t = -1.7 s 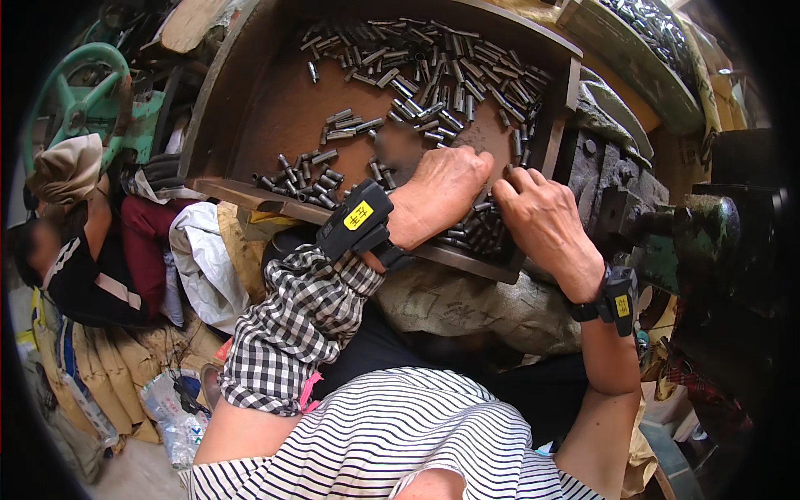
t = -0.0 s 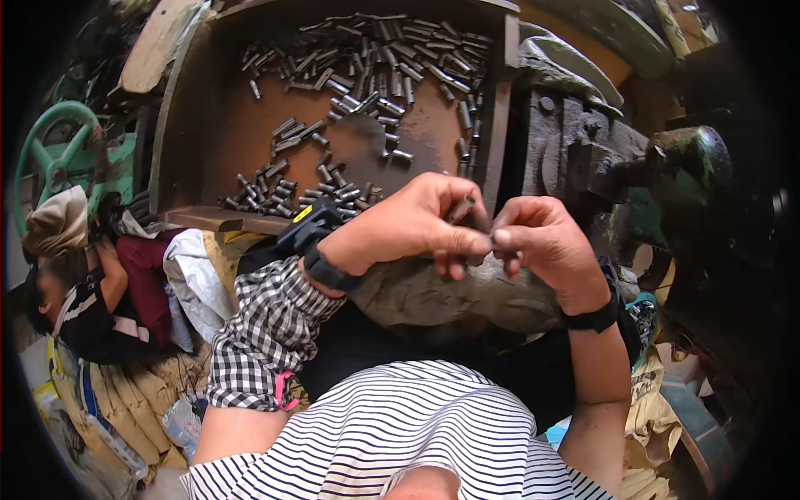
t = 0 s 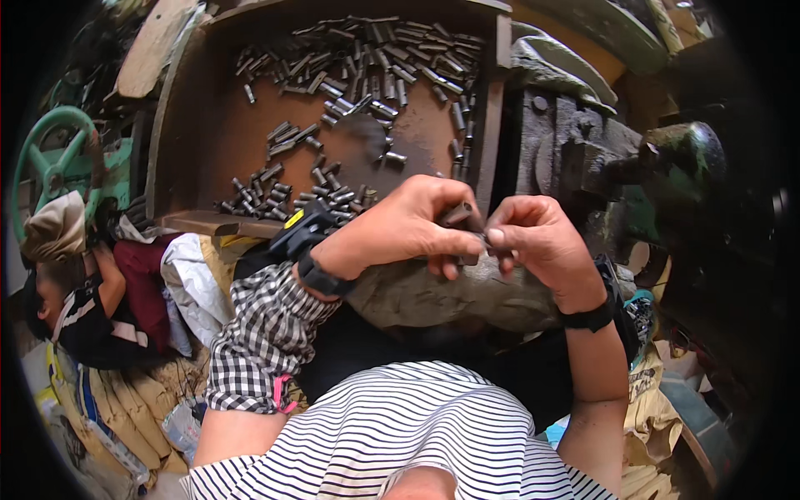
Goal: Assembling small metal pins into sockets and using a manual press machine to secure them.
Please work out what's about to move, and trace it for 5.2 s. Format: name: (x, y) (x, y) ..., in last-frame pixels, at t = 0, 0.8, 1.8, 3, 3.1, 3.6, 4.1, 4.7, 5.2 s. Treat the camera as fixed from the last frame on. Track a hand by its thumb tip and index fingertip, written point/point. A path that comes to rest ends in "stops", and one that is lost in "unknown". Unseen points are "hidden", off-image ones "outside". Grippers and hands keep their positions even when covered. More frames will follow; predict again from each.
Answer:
press handwheel wrapped in red plaid cloth: hidden (715, 322) hidden hidden hidden (719, 349) (724, 372) stops
small steel socket: (492, 244) (443, 206) (560, 167) (557, 160) (559, 161) (556, 161) hidden hidden hidden
handful of small steel pins: (460, 222) (413, 199) (535, 153) (536, 168) (540, 173) hidden hidden hidden hidden
left hand: (482, 236)/(476, 231) (425, 205)/(424, 195) (545, 157)/(542, 154) (546, 155)/(552, 145) (551, 158)/(553, 150) (553, 157)/(545, 154) (402, 191)/(398, 171) (412, 192)/(409, 183) (410, 175)/(401, 169)
right hand: (498, 223)/(497, 227) (730, 365)/(739, 351) unknown

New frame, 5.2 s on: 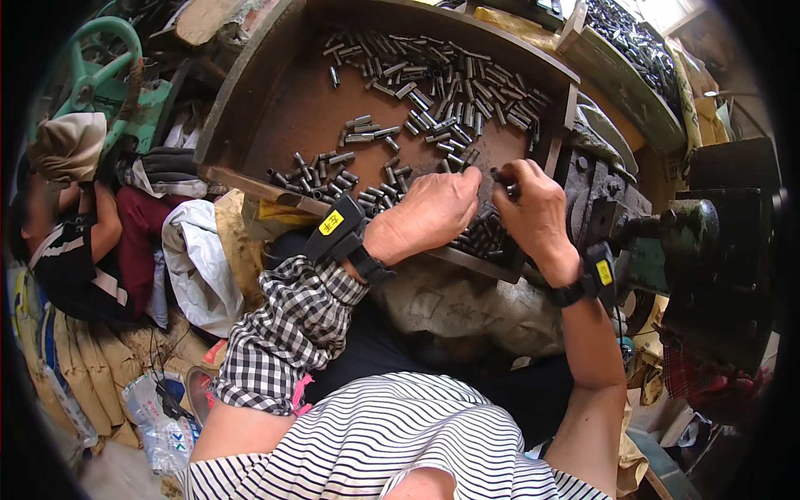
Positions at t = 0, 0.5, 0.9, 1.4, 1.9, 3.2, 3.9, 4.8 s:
small steel socket: (502, 180) (522, 213) (521, 214) (525, 230) (486, 282) hidden hidden hidden
handful of small steel pins: hidden (506, 203) (505, 210) (504, 222) (478, 270) hidden (497, 203) (499, 211)
left hand: (469, 198)/(462, 191) (507, 205)/(512, 201) (508, 207)/(513, 203) (513, 227)/(521, 215) (491, 292)/(515, 272) (473, 219)/(472, 206) (494, 200)/(503, 199) (517, 217)/(517, 217)
right hand: (499, 190)/(508, 179) (537, 215)/(530, 215) (540, 214)/(533, 215) (541, 223)/(540, 225) (496, 277)/(490, 251) (517, 234)/(528, 222) (535, 225)/(530, 221) (537, 231)/(538, 226)

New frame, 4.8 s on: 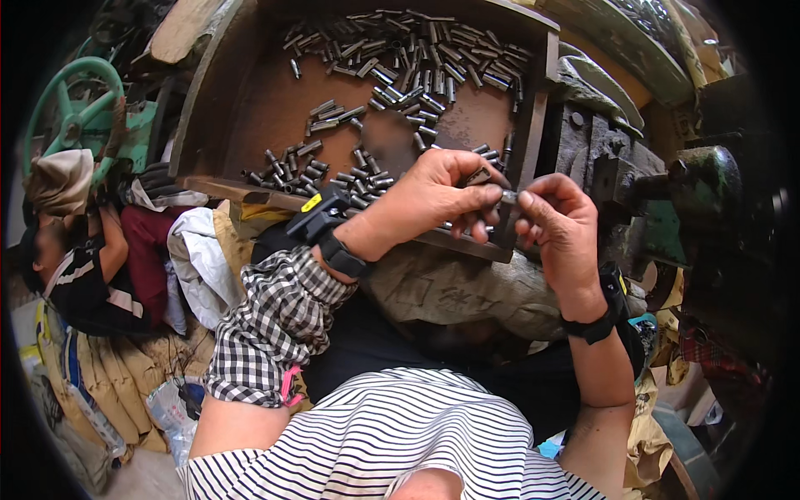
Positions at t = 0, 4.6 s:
left hand: (499, 185)/(503, 185) (435, 210)/(423, 189)
right hand: (527, 199)/(529, 194) (608, 356)/(626, 339)

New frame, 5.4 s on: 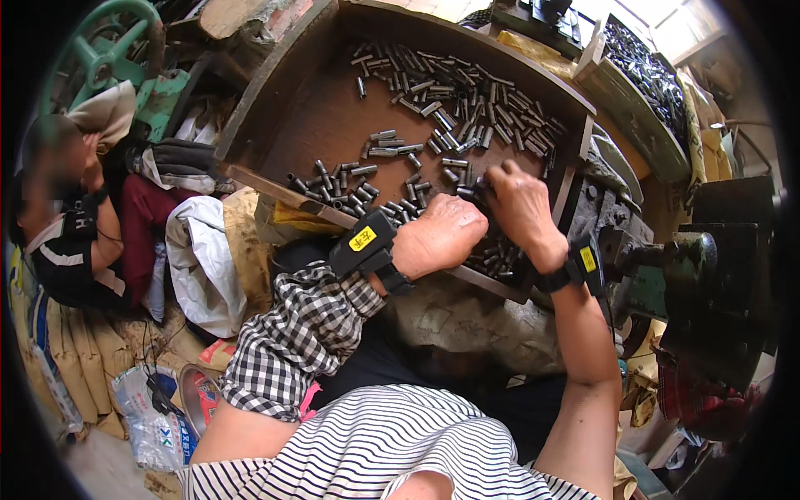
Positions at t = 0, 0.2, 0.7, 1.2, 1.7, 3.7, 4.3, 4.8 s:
small steel socket: (482, 185) (514, 212) (538, 241) (536, 240) (535, 240) (512, 266) (508, 275) (503, 273)
left hand: (466, 237)/(468, 235) (478, 235)/(474, 223) (507, 219)/(518, 224) (522, 233)/(527, 231) (525, 235)/(530, 232) (536, 203)/(545, 243) (535, 220)/(541, 255) (532, 214)/(540, 254)
right hand: (499, 187)/(502, 183) (517, 229)/(525, 216) (551, 241)/(545, 236) (557, 235)/(550, 244) (558, 238)/(550, 250) (527, 268)/(524, 270) (523, 273)/(519, 276) (517, 272)/(516, 275)

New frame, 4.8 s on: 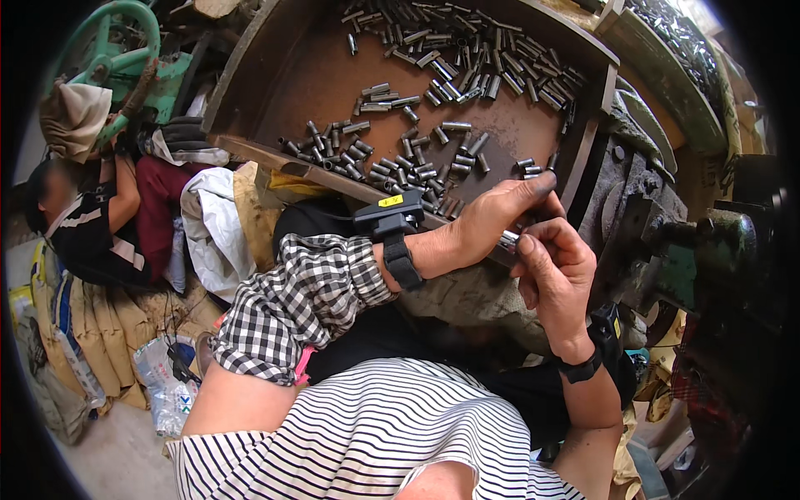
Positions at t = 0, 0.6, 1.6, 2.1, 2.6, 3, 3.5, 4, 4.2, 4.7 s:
small steel socket: (510, 239) (553, 211) (617, 220) (553, 212) (471, 126) hidden hidden hidden hidden hidden
small steel pin: hidden (542, 204) (531, 177) hidden hidden hidden hidden hidden hidden hidden
small steel socket: hidden hidden hidden hidden hidden (493, 143) (529, 212) (544, 206) (545, 206) (537, 210)
handful of small steel pins: hidden hidden hidden hidden hidden hidden (482, 154) (520, 192) (520, 192) (514, 197)
left hand: (543, 171)/(556, 219) (546, 198)/(550, 201) (530, 180)/(533, 172) (551, 218)/(560, 194) (441, 112)/(446, 102) (446, 132)/(451, 127) (478, 160)/(474, 147) (529, 204)/(528, 202) (531, 207)/(531, 202) (529, 211)/(530, 203)
right hand: (526, 239)/(525, 242) (570, 213)/(566, 222) (611, 215)/(614, 225) (573, 204)/(564, 222) (490, 135)/(491, 126) (494, 147)/(503, 134) (543, 213)/(547, 210) (561, 212)/(559, 206) stops

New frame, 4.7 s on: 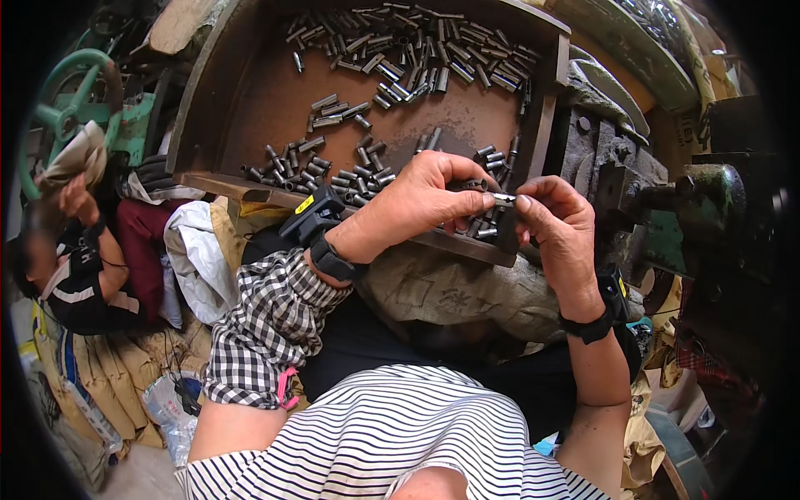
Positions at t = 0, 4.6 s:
left hand: (493, 201)/(495, 193) (410, 156)/(410, 135)
right hand: (526, 198)/(524, 193) (647, 386)/(662, 376)

